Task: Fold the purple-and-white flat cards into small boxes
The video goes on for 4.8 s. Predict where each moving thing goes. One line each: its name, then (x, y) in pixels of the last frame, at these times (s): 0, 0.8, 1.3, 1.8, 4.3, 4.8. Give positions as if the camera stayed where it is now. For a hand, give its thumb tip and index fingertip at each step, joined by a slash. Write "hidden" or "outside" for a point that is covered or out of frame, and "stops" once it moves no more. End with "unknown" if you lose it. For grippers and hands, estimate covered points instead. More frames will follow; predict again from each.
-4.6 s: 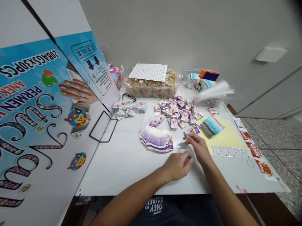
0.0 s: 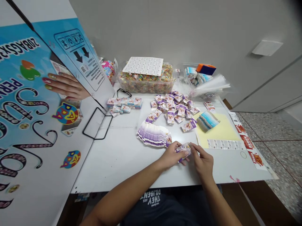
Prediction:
purple-and-white card box: (184, 151) (187, 152) (184, 152) (190, 135) hidden hidden
purple-and-white card box: hidden hidden hidden (169, 140) (175, 150) (181, 153)
left hand: (192, 153)/(185, 149) (192, 150)/(191, 154) (191, 149)/(192, 153) (189, 148)/(186, 152) (181, 146)/(184, 161) (176, 137)/(188, 149)
right hand: (191, 148)/(189, 145) (195, 148)/(194, 148) (192, 154)/(190, 148) (194, 128)/(193, 126) (191, 160)/(186, 145) (183, 172)/(177, 166)

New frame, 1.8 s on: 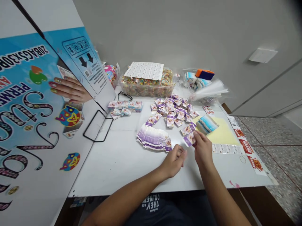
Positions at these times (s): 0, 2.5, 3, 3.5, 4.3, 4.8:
purple-and-white card box: (168, 143) (174, 154) (180, 156) (182, 160) (179, 162) (185, 156)
left hand: (188, 152)/(185, 156) (180, 149)/(183, 164) (175, 140)/(188, 153) (181, 160)/(183, 168) (180, 152)/(185, 161) (190, 154)/(185, 150)
right hand: (194, 132)/(192, 130) (189, 164)/(185, 149) (182, 175)/(176, 169) (181, 165)/(180, 167) (183, 160)/(186, 157) (189, 154)/(194, 146)

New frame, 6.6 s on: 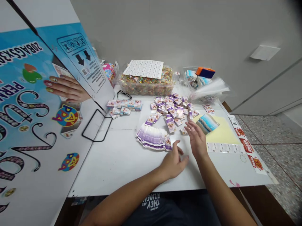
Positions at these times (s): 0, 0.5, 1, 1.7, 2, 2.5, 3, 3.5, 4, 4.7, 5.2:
purple-and-white card box: (168, 143) (168, 143) (168, 143) (177, 143) (191, 155) (185, 170) (190, 172) (181, 165) (178, 165) (184, 153) (184, 154)
left hand: (188, 157)/(180, 141) (193, 171)/(190, 166) (193, 171)/(191, 166) (193, 170)/(187, 172) (182, 146)/(189, 158) (191, 166)/(193, 162) (194, 164)/(193, 158) (181, 155)/(184, 158) (180, 151)/(184, 161) (191, 152)/(191, 153) (190, 153)/(192, 153)
right hand: (192, 128)/(190, 123) (172, 135)/(171, 131) (170, 133)/(169, 125) (176, 149)/(178, 132) (189, 165)/(194, 143) (187, 192)/(186, 155) (194, 162)/(191, 154) (187, 162)/(186, 153) (183, 162)/(179, 156) (192, 153)/(191, 149) (192, 151)/(191, 148)

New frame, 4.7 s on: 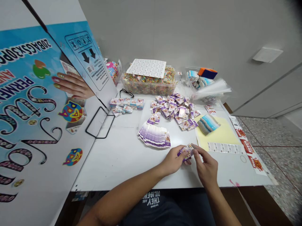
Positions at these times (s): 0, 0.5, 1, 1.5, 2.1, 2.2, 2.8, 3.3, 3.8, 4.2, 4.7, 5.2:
purple-and-white card box: (186, 152) (185, 152) (184, 152) (185, 152) (184, 129) (185, 125) stops
purple-and-white card box: hidden hidden hidden hidden (168, 140) (168, 140) (166, 143) (189, 148) (185, 164) (188, 162) (178, 158) (175, 157)
left hand: (192, 151)/(193, 152) (192, 151)/(193, 152) (191, 151)/(193, 151) (190, 152)/(190, 144) (190, 156)/(187, 149) (186, 152)/(184, 147) (183, 155)/(182, 149) (181, 140)/(184, 147) (194, 163)/(194, 157) (193, 153)/(195, 158) unknown
right hand: (194, 152)/(192, 148) (193, 150)/(192, 147) (192, 152)/(190, 146) (189, 152)/(189, 144) (186, 123)/(183, 126) (178, 133)/(176, 131) (169, 149)/(165, 138) (184, 158)/(191, 139) (194, 162)/(192, 152) (192, 160)/(186, 152) (184, 154)/(184, 149) (180, 160)/(178, 150)

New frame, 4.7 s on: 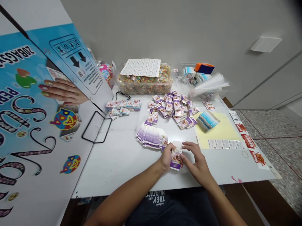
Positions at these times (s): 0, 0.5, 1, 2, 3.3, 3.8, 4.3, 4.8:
purple-and-white card box: (176, 158) (174, 158) (185, 148) (185, 151) (184, 149) (183, 125) stops
purple-and-white card box: hidden hidden hidden hidden (165, 144) (165, 144) (164, 143) (183, 151)
right hand: (183, 154)/(182, 149) (179, 160)/(177, 150) (190, 150)/(194, 141) (195, 148)/(192, 149) (189, 145)/(188, 141) (180, 131)/(182, 127) (169, 148)/(164, 145) (190, 156)/(187, 153)

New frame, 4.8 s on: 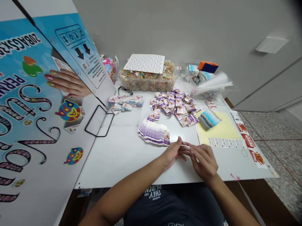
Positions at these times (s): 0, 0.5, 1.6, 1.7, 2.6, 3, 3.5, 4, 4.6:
purple-and-white card box: (185, 147) (187, 158) (185, 159) (181, 160) (181, 158) (182, 160) (182, 157) (182, 157) (184, 159)
left hand: (182, 137)/(191, 148) (195, 154)/(192, 158) (186, 143)/(195, 156) (185, 142)/(195, 157) (184, 147)/(190, 161) (182, 147)/(190, 159) (177, 137)/(187, 150) (179, 138)/(189, 148) (182, 141)/(190, 149)
right hand: (192, 152)/(189, 149) (194, 162)/(195, 154) (192, 155)/(189, 150) (189, 156)/(188, 151) (191, 154)/(189, 151) (186, 153)/(186, 153) (183, 148)/(180, 146) (184, 150)/(182, 150) (184, 151)/(185, 154)

